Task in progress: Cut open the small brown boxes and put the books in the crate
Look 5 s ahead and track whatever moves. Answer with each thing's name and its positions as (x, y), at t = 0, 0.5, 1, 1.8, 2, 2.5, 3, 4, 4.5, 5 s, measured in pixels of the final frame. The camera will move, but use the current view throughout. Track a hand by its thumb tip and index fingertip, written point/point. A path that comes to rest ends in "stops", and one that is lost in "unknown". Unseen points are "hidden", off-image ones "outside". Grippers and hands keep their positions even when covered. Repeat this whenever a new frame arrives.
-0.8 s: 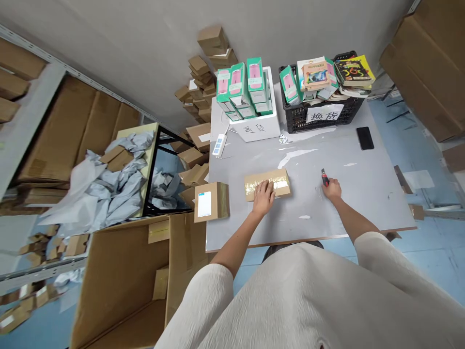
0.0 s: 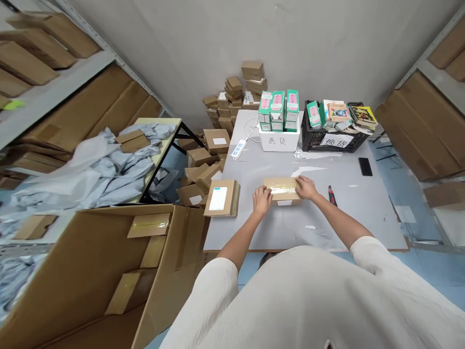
right hand: (297, 189)/(294, 180) (299, 191)/(297, 182) (299, 191)/(296, 181) (299, 182)/(298, 181) (304, 174)/(307, 172) (300, 181)/(296, 180) (294, 187)/(295, 180) (298, 188)/(295, 180) (308, 186)/(307, 175) (309, 186)/(305, 183)

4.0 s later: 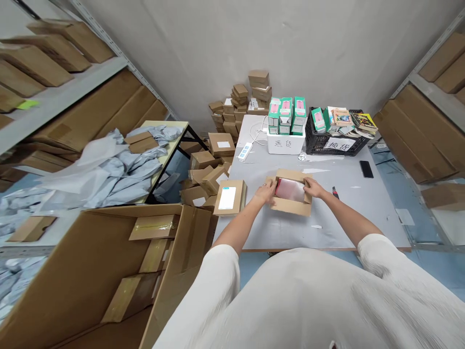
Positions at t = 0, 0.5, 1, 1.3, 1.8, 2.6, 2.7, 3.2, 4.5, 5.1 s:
small brown taped box: (292, 194) (293, 192) (293, 191) (292, 190) (291, 190) (296, 187) (299, 186) (300, 187) (315, 193) (315, 193)
white and pink book: (291, 190) (291, 190) (291, 190) (287, 188) (284, 188) (290, 183) (295, 181) (301, 171) (299, 180) (297, 178)
white translucent foam sleeve: (292, 190) (292, 190) (292, 190) (288, 187) (284, 188) (290, 183) (295, 181) (302, 171) (301, 179) (303, 177)
left hand: (277, 205)/(278, 183) (279, 204)/(281, 179) (279, 205)/(278, 178) (280, 205)/(277, 177) (280, 205)/(276, 178) (283, 200)/(274, 174) (283, 198)/(275, 177) (280, 185)/(280, 183) (289, 187)/(283, 183) (285, 182)/(283, 177)
right hand: (305, 188)/(301, 181) (314, 186)/(312, 175) (315, 186)/(311, 183) (299, 185)/(295, 181) (295, 188)/(295, 186) (301, 181)/(299, 181) (305, 177)/(304, 177) (311, 168)/(309, 166) (306, 185)/(311, 170) (310, 178)/(311, 175)

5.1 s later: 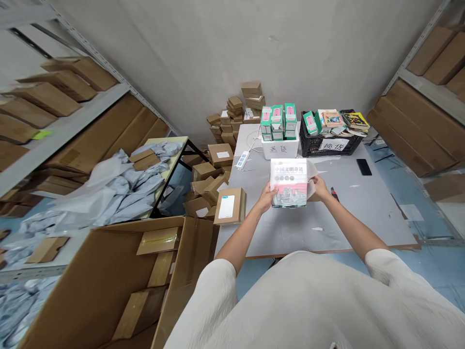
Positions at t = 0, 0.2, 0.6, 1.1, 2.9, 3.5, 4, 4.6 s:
white and pink book: (289, 182) (286, 181) (285, 178) (290, 174) (282, 176) (277, 168) (271, 165) (276, 169)
white translucent foam sleeve: (293, 181) (293, 180) (290, 174) (290, 174) (290, 183) (293, 188) (307, 161) (301, 176)
left hand: (280, 186)/(278, 181) (278, 185)/(276, 180) (277, 182)/(274, 178) (273, 178)/(272, 181) (269, 164)/(268, 169) (258, 160)/(258, 164) (247, 154)/(248, 158) (250, 156)/(251, 159)
right hand: (305, 180)/(306, 178) (312, 174)/(313, 173) (300, 178)/(299, 176) (302, 179)/(302, 177) (286, 186)/(291, 174) (296, 188)/(294, 184) (305, 178)/(302, 169) (299, 187)/(295, 181)

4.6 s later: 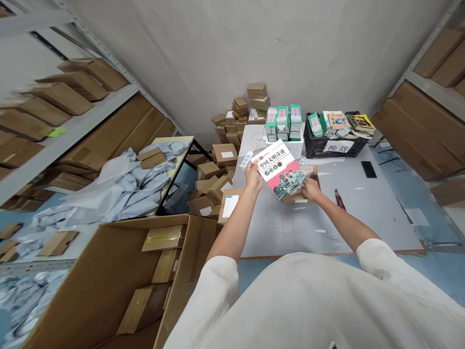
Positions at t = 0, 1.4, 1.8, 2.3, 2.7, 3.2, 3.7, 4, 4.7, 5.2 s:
white and pink book: (280, 170) (290, 176) (284, 170) (287, 177) (287, 171) (279, 170) (274, 177) (276, 181) (323, 161) (361, 145)
left hand: (255, 157)/(256, 160) (276, 170)/(269, 165) (290, 173)/(287, 172) (276, 173)/(279, 174) (277, 176)/(269, 171) (278, 170)/(280, 171) (257, 170)/(263, 171) (261, 170)/(266, 173) (313, 179)/(307, 176) (354, 163)/(344, 161)
right hand: (303, 188)/(299, 182) (304, 180)/(302, 177) (287, 188)/(283, 181) (298, 177)/(298, 177) (299, 172)/(299, 170) (282, 189)/(279, 179) (291, 184)/(291, 179) (293, 189)/(295, 186) (335, 174)/(335, 172) (372, 164)/(366, 158)

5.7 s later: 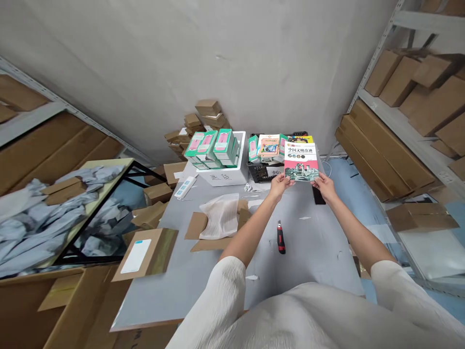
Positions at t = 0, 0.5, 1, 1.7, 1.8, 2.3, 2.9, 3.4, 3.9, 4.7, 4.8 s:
small brown taped box: (217, 226) (217, 226) (217, 226) (217, 226) (217, 226) (221, 232) (234, 227) (240, 224) (213, 218) (118, 231) (116, 242)
white and pink book: (301, 162) (297, 147) stops
white translucent foam sleeve: (220, 216) (220, 216) (220, 216) (220, 216) (220, 216) (220, 216) (220, 223) (226, 221) (184, 219) (27, 253) (27, 268)
left hand: (293, 175)/(289, 175) (289, 154)/(286, 160) (287, 155)/(289, 163) (259, 192)/(257, 193) (255, 195)/(254, 196) (212, 223)/(216, 218) (204, 227)/(211, 228) (215, 234)/(220, 234) (173, 236)/(176, 227) (43, 263)/(48, 254) (46, 265)/(52, 256)
right hand: (313, 177)/(314, 170) (307, 156)/(309, 155) (311, 157)/(312, 157) (284, 192)/(285, 191) (282, 194)/(283, 193) (245, 216)/(245, 212) (248, 229)/(257, 221) (249, 231)/(255, 222) (219, 222)/(226, 214) (107, 232)/(133, 216) (115, 232)/(138, 219)

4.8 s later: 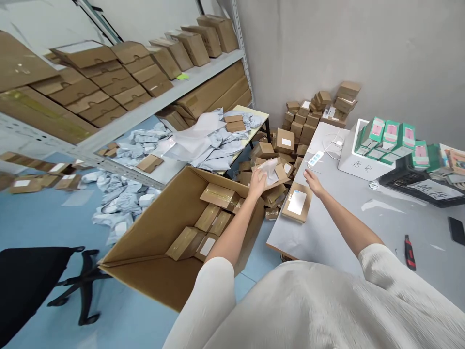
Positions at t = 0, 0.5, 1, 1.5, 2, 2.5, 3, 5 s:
small brown taped box: (270, 175) (275, 186) (275, 186) (275, 186) (275, 186) (275, 186) (275, 186) hidden
small brown box with white label: (297, 202) (297, 202) (298, 204) (322, 213) (352, 221) (360, 220) (361, 222) (365, 219)
left hand: (266, 173)/(264, 169) (283, 189)/(283, 186) (292, 217)/(294, 204) (312, 226)/(316, 213) (339, 232)/(346, 220) (341, 218)/(339, 207) (347, 213)/(340, 200) (348, 211)/(341, 205)
right hand: (302, 172)/(304, 167) (307, 186)/(306, 183) (307, 203)/(308, 190) (330, 212)/(331, 199) (361, 221)/(361, 209) (380, 224)/(375, 218) (376, 221)/(374, 211) (388, 224)/(379, 220)

